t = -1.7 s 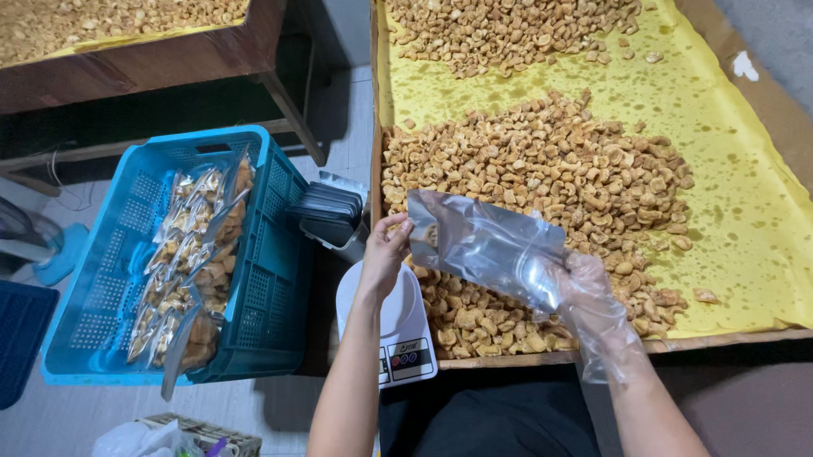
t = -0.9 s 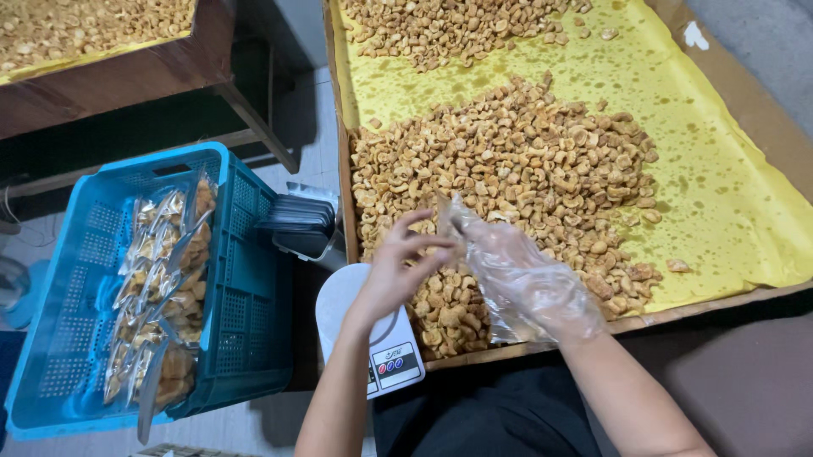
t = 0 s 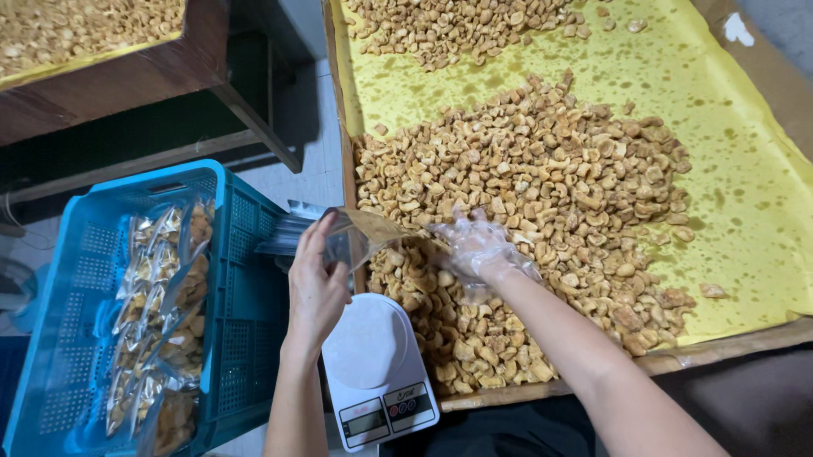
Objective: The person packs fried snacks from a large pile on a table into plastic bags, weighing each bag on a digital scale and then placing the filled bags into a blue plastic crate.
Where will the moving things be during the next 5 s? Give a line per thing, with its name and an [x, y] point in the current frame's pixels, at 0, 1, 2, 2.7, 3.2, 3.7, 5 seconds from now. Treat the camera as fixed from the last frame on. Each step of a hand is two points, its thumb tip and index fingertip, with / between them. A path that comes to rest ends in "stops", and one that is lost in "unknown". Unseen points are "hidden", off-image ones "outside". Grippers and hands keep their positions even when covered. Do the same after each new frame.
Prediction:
clear and silver zip pouch: [368, 236] [497, 249] [492, 236] [477, 234] [471, 237] [492, 248] [459, 241]
left hand: [335, 265]/[332, 210] [492, 251]/[489, 204] [490, 231]/[482, 189] [462, 254]/[462, 206] [453, 254]/[454, 207] [488, 237]/[485, 197] [438, 236]/[449, 203]
right hand: [445, 264]/[431, 227] [589, 131]/[535, 130] [530, 163]/[517, 147] [564, 127]/[606, 80] [531, 230]/[532, 197] [549, 123]/[507, 128] [523, 244]/[526, 196]

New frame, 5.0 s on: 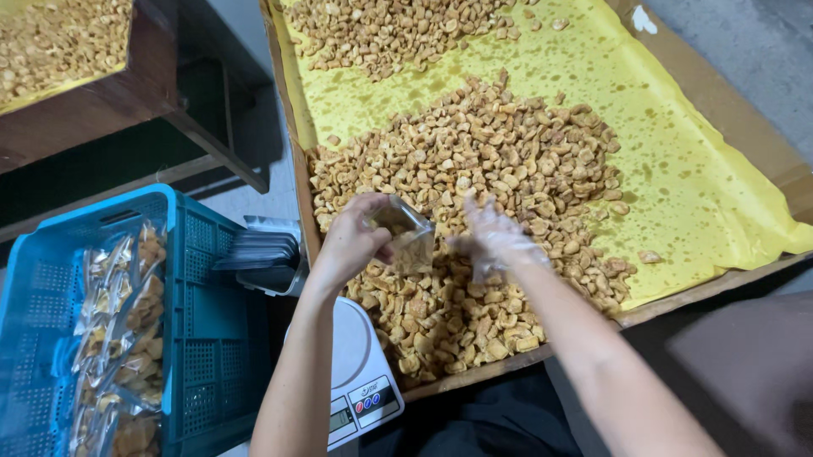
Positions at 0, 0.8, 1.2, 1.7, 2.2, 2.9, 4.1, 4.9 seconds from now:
clear and silver zip pouch: [406, 237] [437, 228] [439, 224] [422, 226] [405, 239] [416, 234] [408, 243] [297, 343]
left hand: [386, 234]/[394, 203] [423, 213]/[423, 178] [424, 207]/[428, 177] [399, 222]/[410, 186] [383, 242]/[392, 203] [394, 239]/[400, 196] [375, 236]/[392, 201] [241, 358]/[236, 322]
right hand: [472, 238]/[471, 193] [424, 161]/[423, 149] [426, 149]/[424, 128] [444, 174]/[449, 155] [504, 225]/[510, 229] [478, 246]/[480, 258] [472, 204]/[467, 199] [452, 312]/[448, 301]

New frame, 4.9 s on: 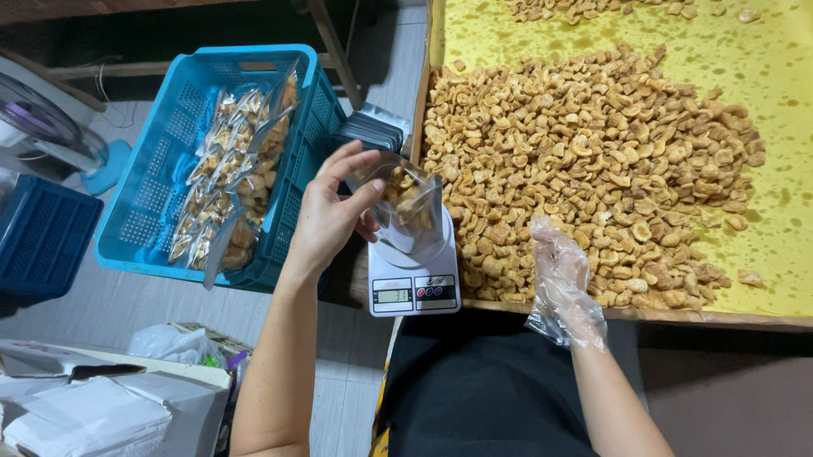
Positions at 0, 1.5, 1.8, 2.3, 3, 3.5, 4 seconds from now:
clear and silver zip pouch: [406, 207] [409, 212] [409, 212] [409, 212] [433, 160] [465, 105] [485, 102]
left hand: [379, 185]/[378, 158] [363, 384]/[348, 373] [366, 387]/[353, 376] [364, 373]/[356, 368] [409, 141]/[406, 141] [437, 47]/[424, 49] [494, 153]/[420, 48]
right hand: [538, 243]/[537, 234] [480, 218]/[482, 216] [482, 192]/[485, 181] [427, 164]/[434, 155] [476, 234]/[463, 232] [518, 168]/[497, 155] [526, 167]/[496, 158]

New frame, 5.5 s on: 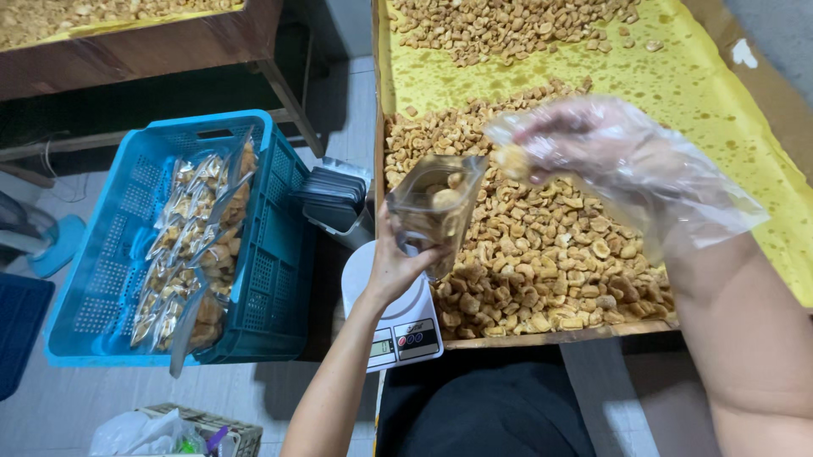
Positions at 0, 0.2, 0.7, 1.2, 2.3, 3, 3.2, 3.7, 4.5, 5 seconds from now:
clear and silver zip pouch: [436, 213] [432, 213] [437, 191] [452, 210] [441, 402] [450, 400] [448, 399] [408, 405] [201, 136] [243, 132]
left hand: [447, 254]/[394, 193] [452, 250]/[404, 193] [451, 241]/[395, 178] [439, 200]/[420, 186] [405, 336]/[405, 290] [407, 346]/[402, 336] [382, 348]/[374, 344] [355, 357]/[381, 330] [194, 126]/[183, 111] [247, 137]/[218, 114]
right hand: [527, 150]/[513, 137] [443, 151]/[442, 131] [471, 267]/[454, 259] [475, 258]/[462, 241] [452, 333]/[432, 319] [460, 318]/[455, 319] [458, 314]/[451, 312] [380, 341]/[379, 336] [282, 137]/[279, 131] [332, 162]/[328, 163]

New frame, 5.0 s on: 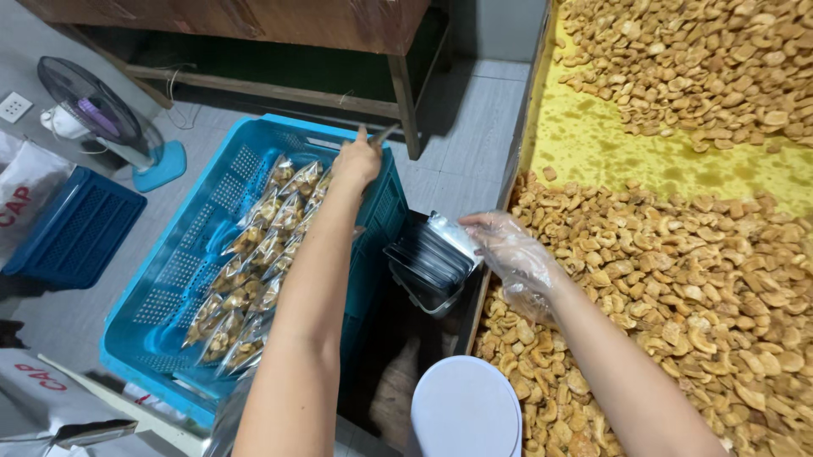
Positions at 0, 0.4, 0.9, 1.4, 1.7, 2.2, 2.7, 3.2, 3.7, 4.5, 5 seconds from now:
clear and silver zip pouch: [373, 146] [378, 136] [388, 158] stops
clear and silver zip pouch: hidden hidden hidden hidden [418, 260] [410, 260] [405, 261] [406, 261] [590, 364] [638, 380] [661, 388]
left hand: [377, 155]/[356, 121] [397, 149]/[365, 120] [419, 262]/[405, 292] [395, 252]/[403, 254] [422, 245]/[410, 259] [419, 257]/[413, 267] [414, 258]/[414, 261] [406, 271]/[415, 260] [621, 425]/[595, 406] [618, 420]/[653, 401] [591, 397]/[608, 347]
right hand: [467, 230]/[459, 223] [474, 235]/[466, 229] [615, 352]/[601, 337] [640, 422]/[627, 397] [630, 441]/[629, 421] [622, 432]/[620, 416] [623, 436]/[619, 417] [645, 439]/[637, 414] [624, 415]/[606, 411] [660, 408]/[648, 399] [699, 412]/[669, 399]

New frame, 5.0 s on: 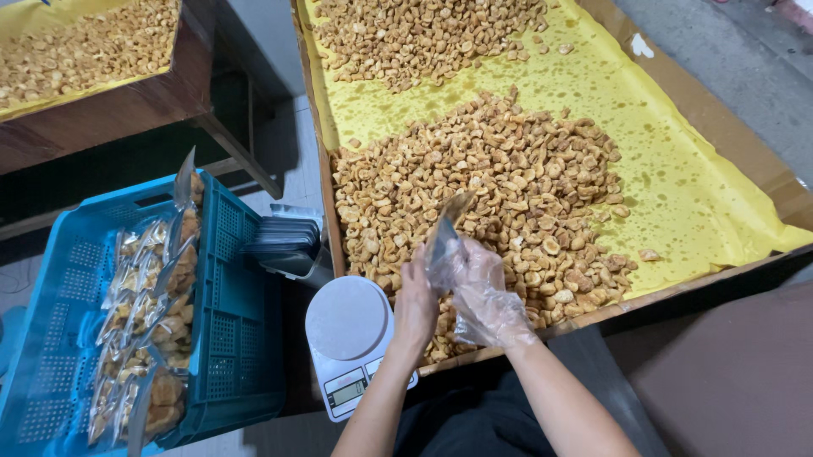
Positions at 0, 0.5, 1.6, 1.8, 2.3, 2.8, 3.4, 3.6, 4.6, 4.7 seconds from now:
clear and silver zip pouch: [446, 248] [447, 266] [444, 265] [458, 257] [458, 261] [380, 227] [377, 240] [374, 235] [448, 231] [447, 232]
left hand: [427, 287]/[416, 245] [372, 266]/[370, 257] [379, 254]/[376, 252] [385, 256]/[392, 260] [404, 256]/[405, 244] [357, 242]/[368, 206] [358, 255]/[363, 212] [357, 258]/[361, 208] [435, 218]/[435, 197] [434, 219]/[432, 192]
right hand: [447, 241]/[443, 249] [496, 264]/[494, 256] [490, 272]/[477, 267] [510, 255]/[504, 251] [452, 250]/[452, 238] [444, 327]/[424, 258] [447, 303]/[426, 286] [449, 285]/[425, 269] [419, 179]/[412, 151] [427, 178]/[415, 158]

